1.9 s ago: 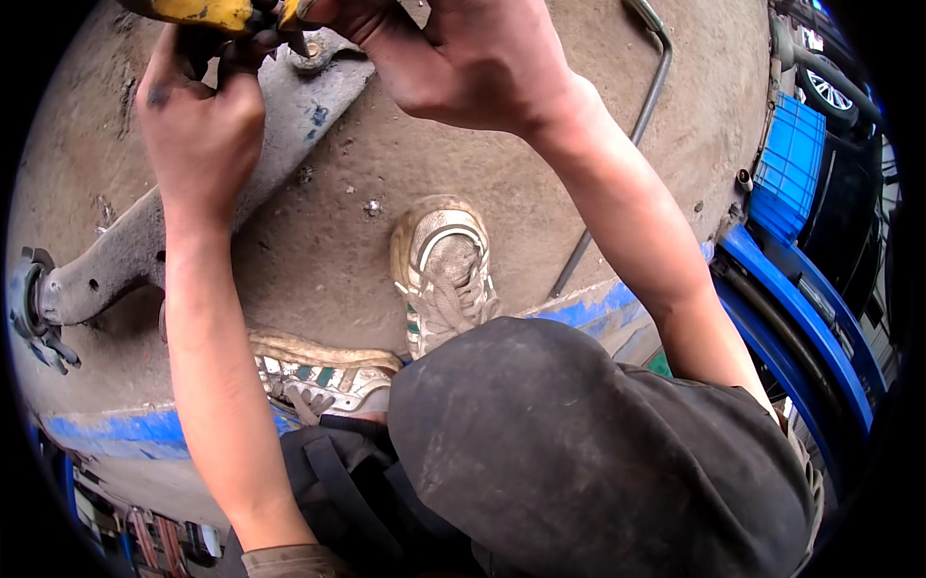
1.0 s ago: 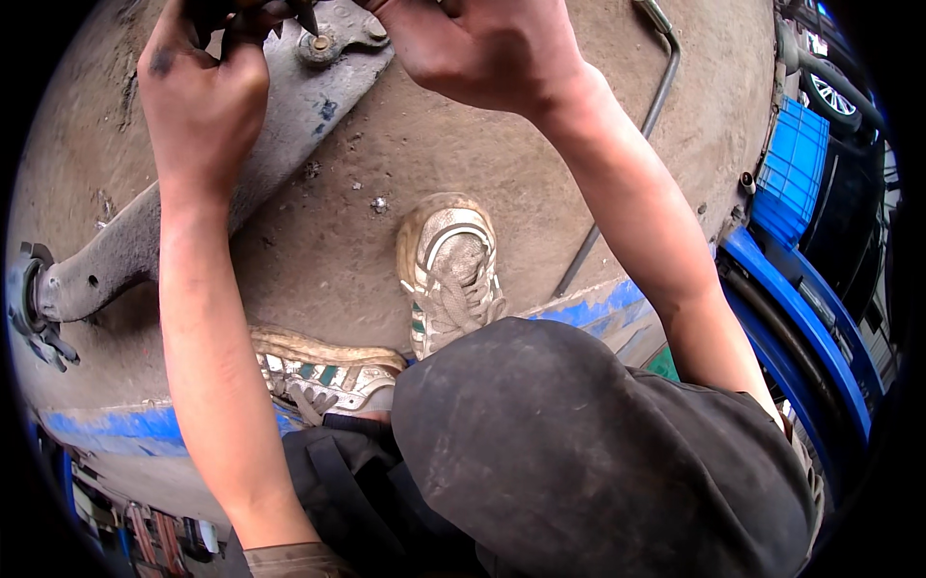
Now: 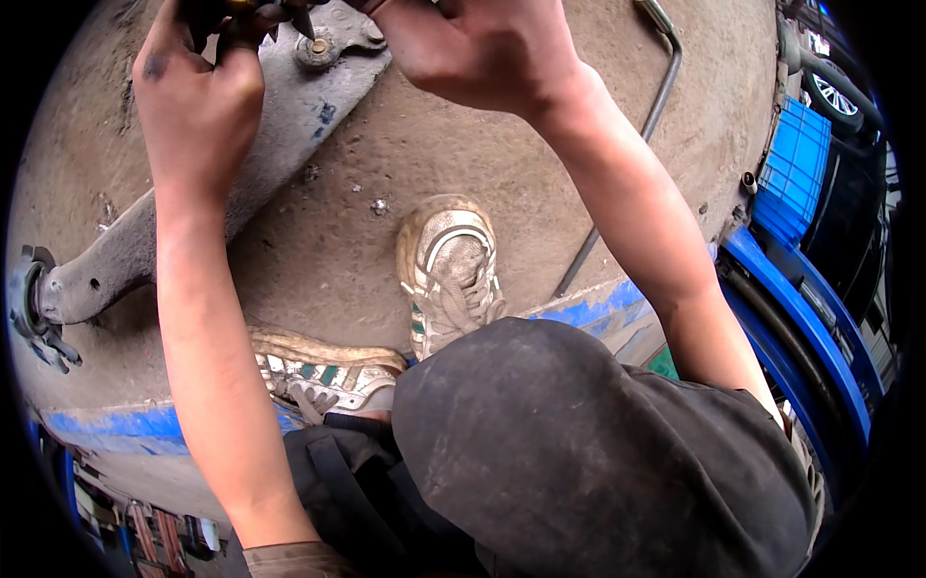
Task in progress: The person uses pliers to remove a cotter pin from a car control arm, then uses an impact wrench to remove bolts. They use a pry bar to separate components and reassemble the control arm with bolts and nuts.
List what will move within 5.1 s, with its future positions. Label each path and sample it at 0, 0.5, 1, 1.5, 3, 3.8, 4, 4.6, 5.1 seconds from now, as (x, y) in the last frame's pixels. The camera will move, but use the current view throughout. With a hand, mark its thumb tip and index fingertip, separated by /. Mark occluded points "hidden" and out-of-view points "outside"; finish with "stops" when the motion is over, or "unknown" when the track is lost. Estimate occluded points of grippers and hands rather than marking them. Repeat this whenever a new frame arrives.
green and yellow pliers: (282, 9) outside outside outside (589, 29) stops
metal car control arm: (142, 234) (142, 234) (142, 234) (142, 234) (178, 221) (180, 240) (167, 252) (122, 241) (177, 38)
left hand: (230, 30)/outside (236, 39)/outside (257, 19)/outside (241, 41)/outside (218, 332)/(172, 293) (208, 303)/(165, 287) (132, 324)/(132, 291) unknown
right hand: outside outside outside outside (398, 14)/outside (345, 23)/(347, 11) (344, 70)/(361, 62) (407, 145)/(454, 46) (460, 118)/(513, 38)

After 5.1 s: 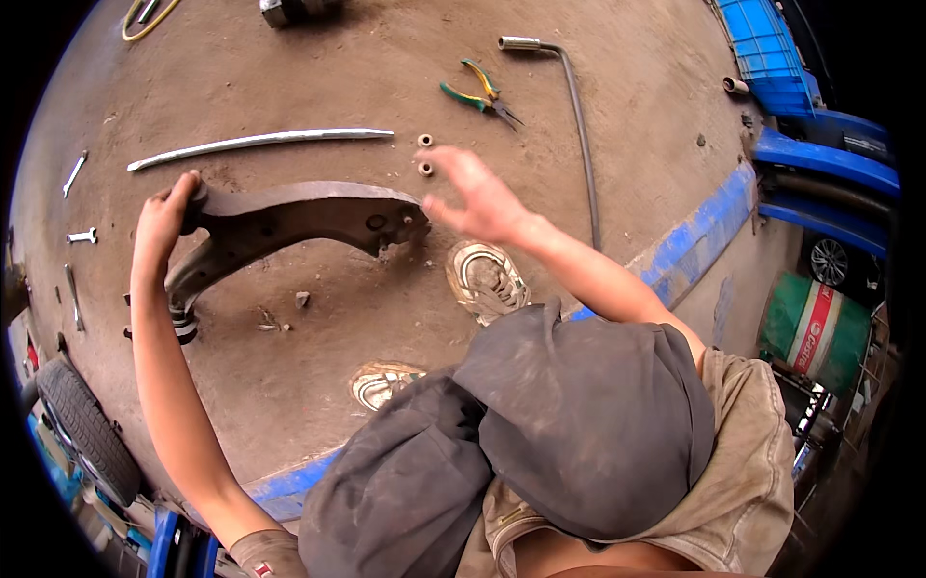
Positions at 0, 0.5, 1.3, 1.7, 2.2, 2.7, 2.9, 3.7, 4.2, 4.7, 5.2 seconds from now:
metal car control arm: (282, 217) (272, 187) (268, 179) (244, 187) stops
L-shaped wrench handle: (584, 142) (584, 142) (584, 142) (567, 157) (483, 273) (450, 288) (453, 280) (472, 204) stops
deep steel socket: (518, 43) (518, 43) (517, 46) (519, 57) (377, 308) (410, 311) (420, 296) (327, 171) (361, 173) (364, 179) (371, 173)
pneumatic impact wrench: (301, 10) (301, 10) (301, 10) (301, 10) (301, 10) (301, 10) (301, 10) (301, 10) (301, 10) outside (331, 45)
left hand: (195, 172)/(195, 200) (218, 129)/(206, 146) (217, 210)/(213, 213) (262, 311)/(267, 303) (349, 270)/(343, 257) (438, 305)/(418, 290) (451, 304)/(427, 278) (344, 186)/(335, 159) (354, 201)/(360, 166) (356, 206)/(362, 174) (368, 199)/(367, 162)
right hand: (430, 202)/(431, 149) (569, 131)/(595, 125) (518, 49)/(521, 29) (527, 68)/(511, 49) (438, 271)/(402, 255) (431, 315)/(420, 291) (445, 307)/(432, 280) (611, 33)/(620, 24) outside (321, 35)/(338, 4) (400, 50)/(347, 11)

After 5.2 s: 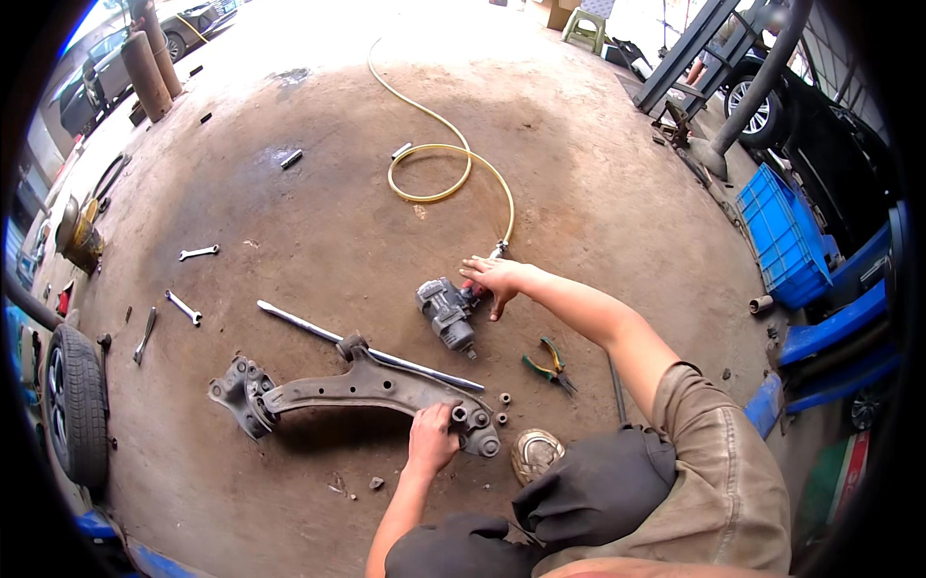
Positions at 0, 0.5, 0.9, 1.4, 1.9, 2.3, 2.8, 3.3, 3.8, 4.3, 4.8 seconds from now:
pneumatic impact wrench: (450, 309) (451, 318) (448, 331) (448, 354) (464, 405) (455, 399) (467, 395) (448, 408) (437, 409) (447, 411) (434, 418)
left hand: (452, 431)/(458, 406) (461, 444)/(444, 418) (448, 471)/(436, 447) (396, 468)/(399, 451) (444, 430)/(438, 404) (443, 431)/(435, 400) (457, 427)/(438, 396) (485, 429)/(439, 382) (471, 427)/(444, 366) (477, 406)/(466, 355) (388, 376)/(372, 352)
right hand: (494, 321)/(461, 276) (493, 335)/(498, 316) (476, 353)/(481, 357) (490, 351)/(496, 349) (541, 424)/(533, 395) (531, 421)/(534, 386) (545, 410)/(545, 388) (526, 367)/(525, 355) (505, 399)/(508, 383) (498, 415)/(517, 405) (488, 423)/(515, 420)

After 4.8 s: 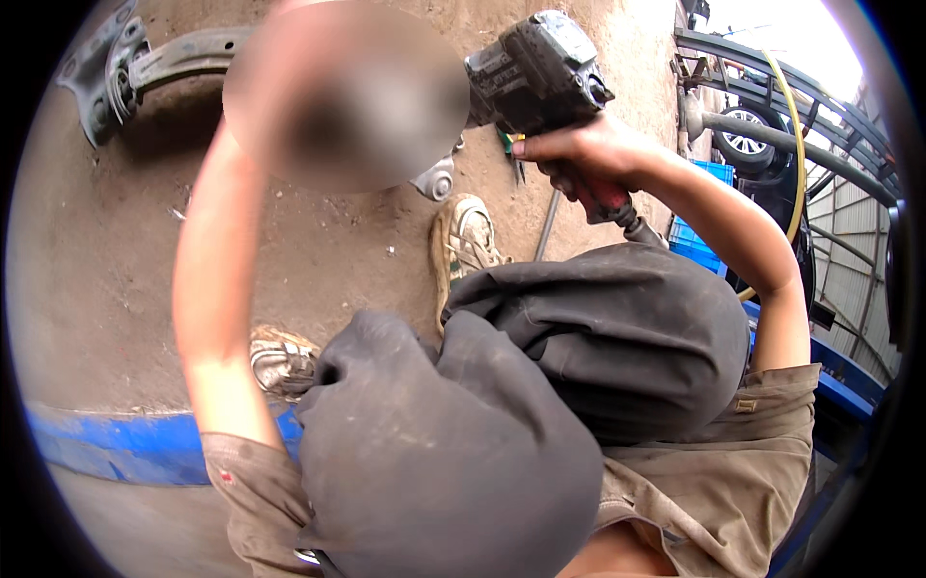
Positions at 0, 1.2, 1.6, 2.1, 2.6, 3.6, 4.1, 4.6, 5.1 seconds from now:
pneumatic impact wrench: (535, 79) (542, 97) (539, 93) (534, 91) (543, 93) (546, 92) (549, 89) (547, 93) (529, 92)
left hand: (365, 38)/(358, 2) (218, 37)/(204, 26) (216, 39)/(201, 26) (231, 41)/(203, 40) (232, 38)/(206, 39) (222, 46)/(205, 40) unknown
right hand: (517, 150)/(548, 167) (539, 164)/(541, 136) (539, 158)/(529, 120) (540, 159)/(541, 136) (544, 157)/(547, 140) (547, 152)/(554, 139) (550, 151)/(577, 155) (543, 160)/(567, 163) (539, 161)/(542, 156)

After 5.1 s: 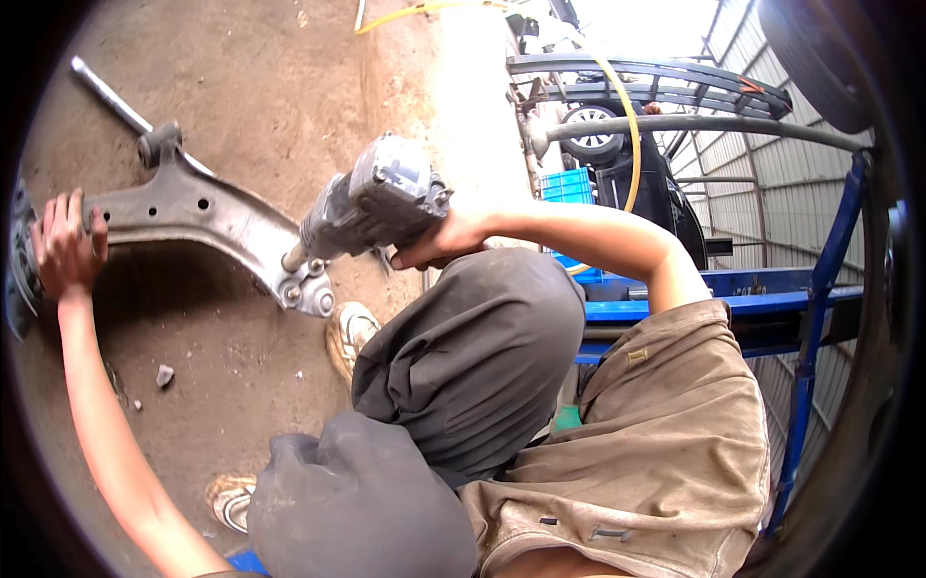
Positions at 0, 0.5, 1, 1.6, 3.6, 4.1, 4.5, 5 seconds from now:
pneumatic impact wrench: (376, 202) (375, 200) (381, 191) (385, 191) (391, 187) (391, 182) (383, 185) (379, 195)
left hand: (85, 209)/(73, 190) (85, 208)/(74, 190) (88, 193)/(77, 179) (86, 189)/(77, 175) unknown
right hand: (400, 268)/(402, 258) (398, 262)/(396, 251) (401, 256)/(422, 248) (407, 251)/(425, 241) (403, 241)/(448, 232) (404, 240)/(443, 230) (400, 242)/(437, 234) (405, 250)/(407, 239)

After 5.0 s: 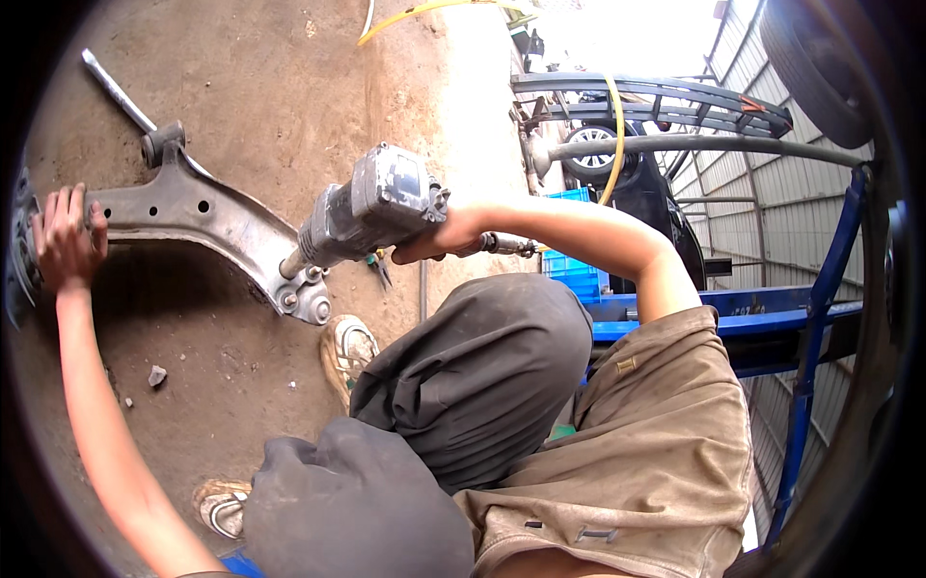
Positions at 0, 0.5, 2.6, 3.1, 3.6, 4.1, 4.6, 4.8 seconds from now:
pneumatic impact wrench: (373, 207) (372, 203) (376, 199) (372, 198) (369, 194) (365, 200) (410, 175) (377, 156)
right hand: (397, 263)/(400, 251) (398, 267)/(412, 258) (381, 257)/(434, 249) (383, 259)/(423, 255) (396, 241)/(390, 221) (409, 242)/(388, 234) (448, 209)/(429, 201) (405, 182)/(396, 182)

